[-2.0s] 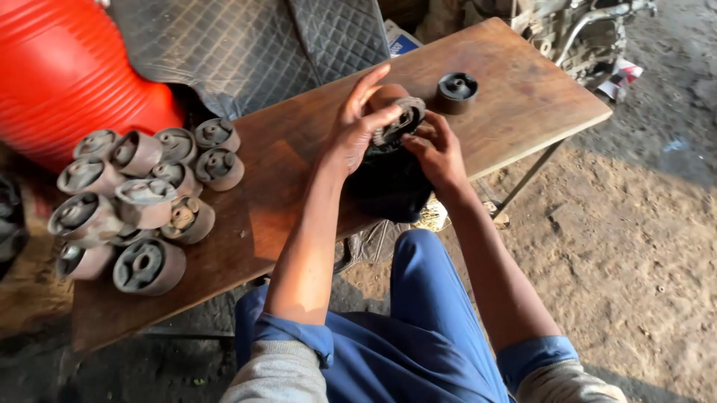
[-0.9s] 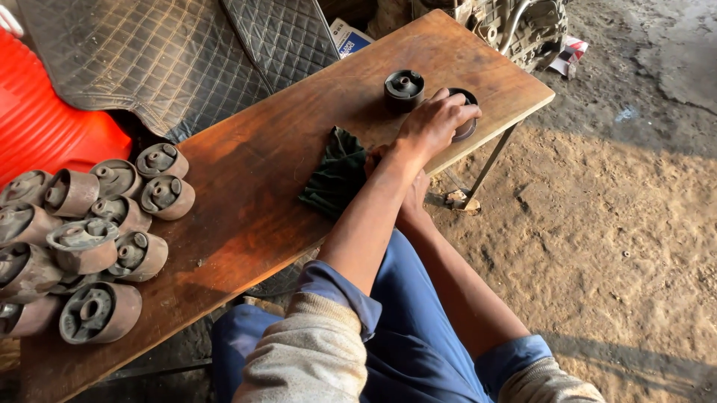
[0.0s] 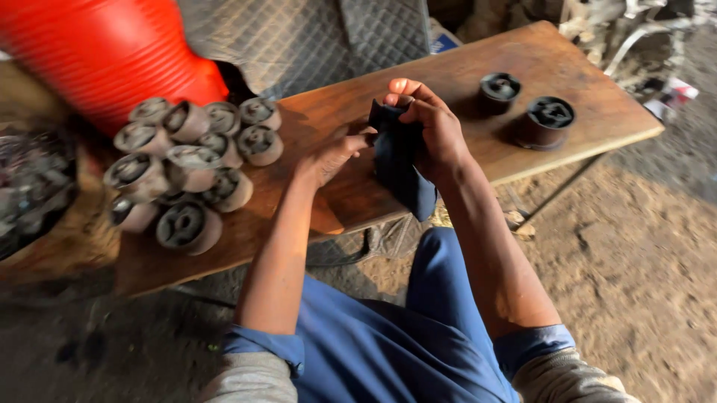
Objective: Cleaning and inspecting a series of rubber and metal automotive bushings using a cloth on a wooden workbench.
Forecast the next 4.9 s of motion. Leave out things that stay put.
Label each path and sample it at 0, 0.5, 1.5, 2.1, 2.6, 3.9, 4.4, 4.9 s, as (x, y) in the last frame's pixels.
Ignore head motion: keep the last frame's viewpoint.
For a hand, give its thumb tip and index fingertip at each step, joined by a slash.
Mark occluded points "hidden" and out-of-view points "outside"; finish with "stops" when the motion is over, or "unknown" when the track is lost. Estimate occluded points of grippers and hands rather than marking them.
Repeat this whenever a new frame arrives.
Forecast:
small rusty metal bushing: (193, 168) (193, 168) (193, 168) (193, 168) (147, 188) (304, 164) (301, 162) hidden
dark blue cloth: (400, 159) (218, 175) (353, 125) (315, 133) stops
dark green cloth: (401, 162) (401, 162) (401, 162) (357, 170) (313, 157) (404, 120) (373, 152) (313, 171)
left hand: (377, 141)/(378, 141) (265, 101)/(268, 105) (301, 128)/(302, 128) (234, 149)/(225, 150) (198, 190)/(130, 162) (320, 174)/(305, 137) (325, 173)/(299, 142) (305, 160)/(297, 158)
right hand: (405, 122)/(395, 87) (307, 135)/(309, 123) (426, 80)/(426, 88) (359, 127)/(358, 125) (368, 99)/(335, 107) (382, 134)/(375, 128) (346, 173)/(343, 151) (293, 183)/(299, 162)

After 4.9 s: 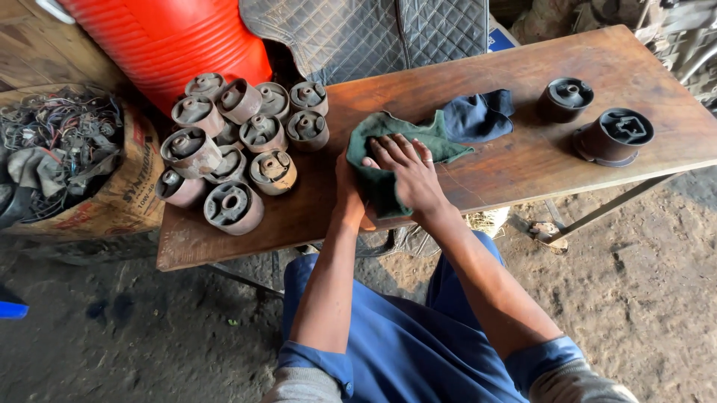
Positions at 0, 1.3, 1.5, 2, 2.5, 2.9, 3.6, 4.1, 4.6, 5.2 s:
small rusty metal bushing: hidden (373, 139) (376, 137) hidden hidden hidden (372, 149) (374, 145) (367, 153) (366, 153)
dark green cloth: (392, 154) (462, 153) (469, 166) (387, 147) (392, 139) (384, 143) (463, 154) (434, 144) (399, 159) (374, 157)
left hand: (376, 141)/(366, 137) (394, 156)/(360, 124) (403, 151)/(358, 125) (382, 124)/(380, 112) (404, 167)/(372, 115) (359, 131)/(372, 126) (399, 162)/(357, 138) (396, 161)/(356, 138) (388, 158)/(356, 143) (380, 164)/(357, 138)
right hand: (366, 163)/(373, 142) (509, 134)/(475, 135) (481, 134)/(460, 131) (381, 154)/(376, 130) (399, 132)/(398, 126) (376, 152)/(377, 134) (477, 135)/(467, 131) (444, 134)/(436, 122) (401, 156)/(395, 149) (354, 133)/(371, 148)

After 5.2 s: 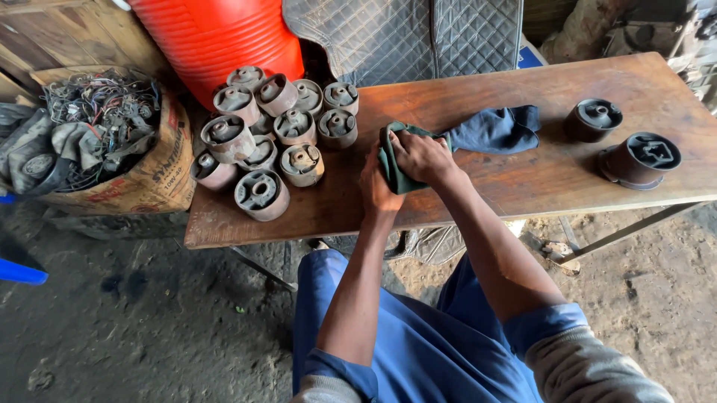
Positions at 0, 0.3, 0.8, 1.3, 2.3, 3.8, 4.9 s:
dark green cloth: (403, 158) (415, 149) (424, 175) (460, 173) (428, 194) (425, 199) (412, 199)
left hand: (406, 166)/(387, 139) (402, 163)/(386, 141) (417, 173)/(380, 143) (417, 165)/(391, 147) (407, 160)/(392, 140) (412, 175)/(378, 149) (393, 155)/(390, 143)
right hand: (387, 133)/(401, 150) (384, 141)/(396, 150) (444, 176)/(434, 161) (457, 151)/(445, 139) (388, 127)/(408, 150) (433, 177)/(422, 166) (383, 151)/(396, 158)

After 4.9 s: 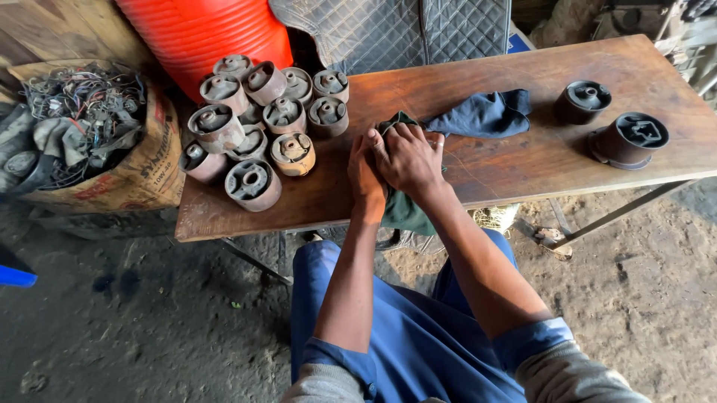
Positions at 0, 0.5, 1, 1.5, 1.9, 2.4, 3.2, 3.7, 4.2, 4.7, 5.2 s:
dark green cloth: (403, 185) (403, 180) (406, 166) (449, 166) (433, 181) (431, 183) (419, 191) (406, 186) (419, 182) (411, 187) (404, 191)
left hand: (384, 142)/(380, 130) (375, 138)/(383, 134) (388, 145)/(376, 123) (390, 130)/(366, 113) (398, 136)/(389, 114) (398, 154)/(381, 111) (389, 157)/(385, 117) (389, 156)/(383, 117) (389, 153)/(385, 114) (388, 151)/(384, 117) (382, 149)/(383, 118)
right hand: (373, 136)/(386, 144) (372, 145)/(385, 149) (392, 167)/(392, 173) (487, 129)/(470, 127) (420, 159)/(419, 138) (422, 158)/(420, 141) (394, 158)/(398, 130) (390, 158)/(402, 138) (417, 130)/(417, 127) (402, 151)/(396, 129) (398, 160)/(399, 144)

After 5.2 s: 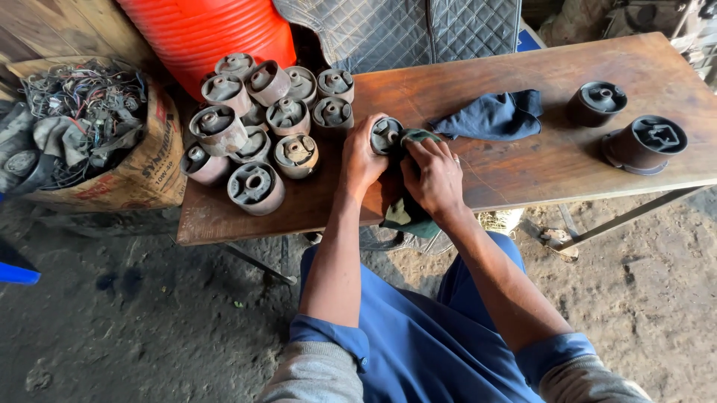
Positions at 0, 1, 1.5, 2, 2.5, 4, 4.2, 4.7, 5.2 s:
dark green cloth: (409, 193) (383, 197) (388, 203) (395, 205) (399, 208) (411, 200) (413, 198) (411, 199) (399, 200)
right hand: (403, 160)/(403, 144) (375, 152)/(383, 127) (378, 159)/(383, 152) (392, 166)/(398, 161) (378, 148)/(386, 154) (391, 142)/(384, 139) (391, 145)/(393, 136) (385, 150)/(399, 133) (384, 142)/(411, 140)

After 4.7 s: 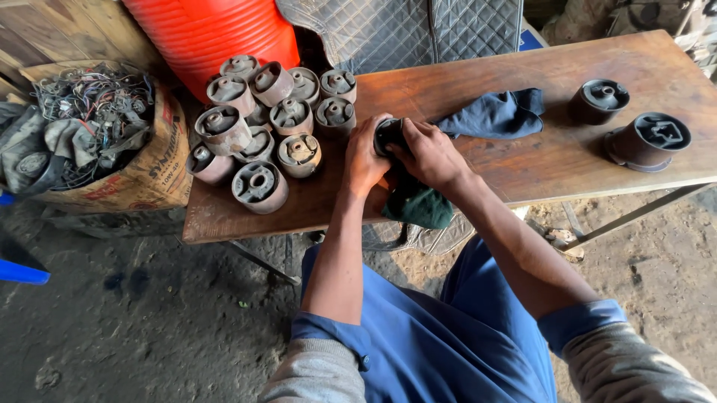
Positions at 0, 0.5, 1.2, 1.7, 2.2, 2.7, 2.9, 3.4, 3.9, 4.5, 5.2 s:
small rusty metal bushing: (389, 137) (390, 133) (390, 133) (388, 133) (387, 135) (384, 134) (385, 136) (388, 125) (382, 131) (414, 136) (411, 137)
dark green cloth: (414, 196) (403, 197) (390, 203) (387, 204) (421, 195) (423, 192) (424, 190) (424, 189) (426, 190) (432, 193) (438, 188)
left hand: (390, 148)/(392, 113) (387, 148)/(390, 114) (385, 141)/(389, 114) (380, 142)/(388, 116) (399, 154)/(392, 114) (404, 147)/(382, 122) (401, 130)/(381, 123) (393, 105)/(393, 100) (400, 163)/(390, 108) (425, 163)/(414, 87) (416, 160)/(414, 116)
right hand: (389, 147)/(402, 130) (388, 139)/(414, 137) (387, 139)/(407, 151) (375, 149)/(387, 149) (418, 155)/(422, 151) (426, 147)/(430, 144) (427, 144)/(433, 145) (429, 146)/(436, 150) (429, 147)/(438, 150) (447, 144)/(448, 139) (448, 138)/(448, 138)

